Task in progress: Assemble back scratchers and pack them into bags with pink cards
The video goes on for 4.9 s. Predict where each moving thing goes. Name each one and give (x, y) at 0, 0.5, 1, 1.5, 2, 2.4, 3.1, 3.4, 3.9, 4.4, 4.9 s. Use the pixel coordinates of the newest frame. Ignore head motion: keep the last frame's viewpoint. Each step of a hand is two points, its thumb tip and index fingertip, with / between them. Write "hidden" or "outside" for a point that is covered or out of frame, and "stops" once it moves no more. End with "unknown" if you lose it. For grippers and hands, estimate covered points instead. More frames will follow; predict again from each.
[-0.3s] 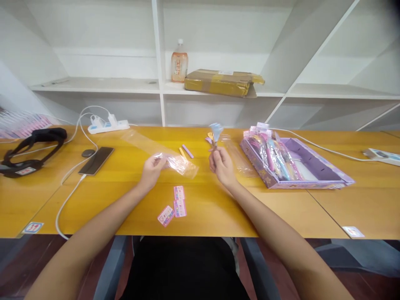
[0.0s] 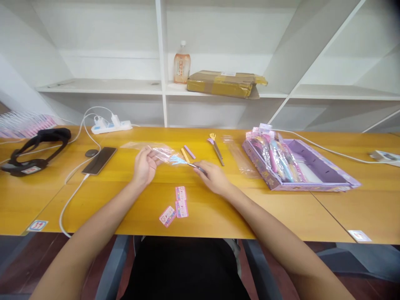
blue back scratcher: (193, 166) (192, 166) (191, 166) (191, 166) (188, 166) (174, 157) (172, 160) (171, 160) (167, 156) (173, 159) (173, 160)
clear plastic bag: (151, 151) (157, 153) (162, 155) (165, 157) (167, 158) (150, 148) (158, 149) (167, 156) stops
left hand: (152, 148)/(150, 152) (165, 152)/(160, 154) (163, 152)/(157, 153) (167, 154)/(161, 155) (174, 161)/(171, 156) (149, 146)/(148, 146) (175, 160)/(175, 162) (186, 174)/(186, 173) (180, 167)/(178, 168) (187, 174)/(185, 175) (190, 185)/(189, 176)
right hand: (195, 170)/(191, 168) (195, 170)/(191, 168) (195, 170)/(191, 169) (195, 171)/(191, 169) (192, 174)/(189, 168) (197, 172)/(194, 165) (193, 181)/(194, 172) (188, 183)/(189, 172) (194, 180)/(189, 173) (192, 182)/(191, 181) (191, 179)/(191, 179)

